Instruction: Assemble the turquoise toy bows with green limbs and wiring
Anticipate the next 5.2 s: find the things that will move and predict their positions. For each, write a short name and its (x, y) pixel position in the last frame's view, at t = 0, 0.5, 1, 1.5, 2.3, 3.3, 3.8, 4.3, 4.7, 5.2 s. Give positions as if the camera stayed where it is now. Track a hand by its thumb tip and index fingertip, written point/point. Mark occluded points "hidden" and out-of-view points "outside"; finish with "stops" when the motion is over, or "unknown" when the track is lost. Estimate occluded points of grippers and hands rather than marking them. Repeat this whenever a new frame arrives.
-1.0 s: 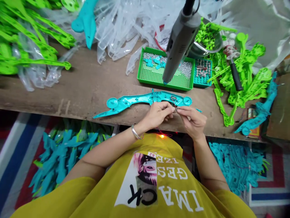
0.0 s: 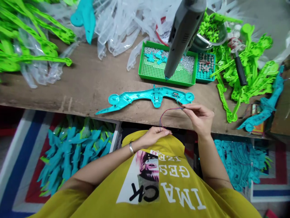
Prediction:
turquoise toy bow body: (156, 95) (156, 95) (156, 95) (156, 95) (156, 95) (157, 97) (158, 100) (158, 100) (158, 101) (158, 104)
thin red and blue wire: (169, 110) (170, 113) (175, 108) (165, 108) (155, 108) (174, 110) (173, 108) (172, 107) (172, 107) (166, 105)
left hand: (172, 132)/(172, 135) (164, 126)/(164, 134) (135, 115)/(136, 116) (160, 114)/(160, 113) (153, 106)/(154, 110) (159, 109)/(154, 84) (159, 114)/(154, 93) (152, 96)/(151, 102) (154, 99)/(152, 103) (155, 110)/(155, 116)
right hand: (184, 109)/(186, 108) (166, 131)/(165, 122) (214, 112)/(209, 116) (160, 127)/(161, 99) (159, 108)/(156, 107) (170, 93)/(170, 96) (167, 100)/(166, 102) (168, 101)/(166, 103) (169, 103)/(167, 106) (165, 105)/(164, 107)

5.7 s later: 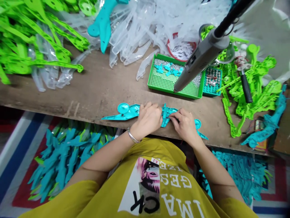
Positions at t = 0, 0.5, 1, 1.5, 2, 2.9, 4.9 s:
turquoise toy bow body: (165, 114) (164, 115) (164, 114) (165, 115) (168, 115) (173, 113) (176, 113)
thin red and blue wire: (169, 116) (163, 112) (161, 115) (161, 114) (162, 113) (141, 109) (165, 107)
green bow limb: (51, 63) (51, 63) (51, 63) (51, 63) (51, 63) (51, 63) (35, 52)
left hand: (160, 116)/(159, 118) (154, 113)/(155, 115) (149, 116)/(148, 118) (148, 122)/(148, 122) (147, 119)/(148, 120) (107, 104)/(100, 109) (67, 71)/(55, 69)
right hand: (170, 116)/(169, 117) (168, 111)/(168, 114) (171, 120)/(167, 116) (171, 118)/(167, 108) (175, 115)/(171, 109) (183, 124)/(179, 124) (168, 103)/(167, 106)

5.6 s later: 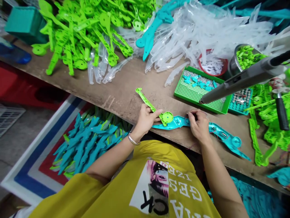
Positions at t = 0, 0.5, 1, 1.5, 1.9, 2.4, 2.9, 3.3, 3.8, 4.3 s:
turquoise toy bow body: (199, 125) (199, 125) (203, 128) (205, 130) stops
thin red and blue wire: (189, 114) (193, 112) (196, 115) (178, 112) (167, 108) (166, 109) (167, 110) (168, 111) (169, 112) (165, 117)
green bow limb: (152, 108) (153, 109) (159, 111) stops
left hand: (164, 109)/(152, 107) (160, 110)/(144, 98) (168, 138)/(171, 125) (169, 124)/(168, 117) (161, 115)/(159, 118) (152, 116)/(150, 109) (156, 115)/(150, 108) (165, 119)/(159, 112) (167, 118)/(159, 114) (165, 120)/(160, 112)
right hand: (190, 113)/(188, 116) (189, 113)/(187, 117) (192, 117)/(190, 119) (173, 114)/(170, 119) (164, 114)/(162, 114) (161, 113)/(165, 116) (162, 115)/(165, 118) (164, 115)/(166, 118) (168, 117)/(165, 119) (164, 125)/(162, 121)

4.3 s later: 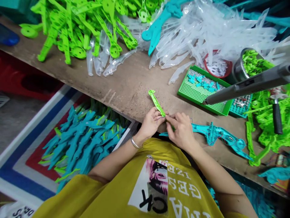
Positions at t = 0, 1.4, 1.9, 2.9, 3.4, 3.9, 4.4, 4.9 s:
thin red and blue wire: (168, 116) (161, 110) (158, 108) stops
left hand: (168, 119)/(163, 109) (165, 111)/(158, 103) (163, 112)/(157, 103) (164, 110)/(158, 103) stops
right hand: (167, 123)/(164, 119) (162, 107)/(158, 108) (156, 107)/(152, 104) (158, 102)/(154, 104) (158, 105)/(153, 105) (159, 104)/(157, 101) (158, 104)/(155, 98) (159, 104)/(153, 100)

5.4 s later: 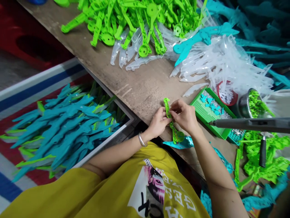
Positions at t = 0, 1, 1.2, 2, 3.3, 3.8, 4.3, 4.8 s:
turquoise toy bow body: (214, 151) (214, 151) (214, 151) (214, 151) (211, 151) (209, 149) (206, 147) (203, 146)
thin red and blue wire: (170, 115) (175, 128) (174, 130) (176, 129) (186, 135) (187, 137) (187, 136) (190, 137)
green bow limb: (171, 121) (170, 120) (169, 120) (168, 119) (168, 118) (167, 118) stops
left hand: (174, 119)/(170, 112) (176, 120)/(169, 112) (178, 128)/(169, 113) (176, 128)/(168, 112) (179, 146)/(185, 136) (179, 145)/(188, 138) stops
right hand: (172, 112)/(171, 109) (176, 132)/(177, 128) (176, 137)/(176, 133) (180, 133)/(178, 134) (188, 136)/(186, 138) (191, 144)/(186, 143) (192, 139)/(190, 139) (201, 141)/(196, 141)

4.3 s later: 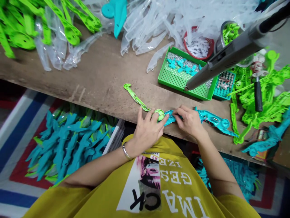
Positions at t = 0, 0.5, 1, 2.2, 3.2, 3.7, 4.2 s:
clear plastic limb cover: (157, 56) (157, 56) (157, 56) (150, 60) (137, 102) stops
left hand: (160, 126)/(169, 115) (161, 126)/(169, 116) (160, 125)/(169, 116) (154, 69)/(153, 66) (147, 110)/(127, 88) (147, 108)/(124, 88) (146, 108)/(125, 87)
right hand: (174, 114)/(173, 115) (184, 113)/(180, 114) (186, 114)/(182, 114) stops

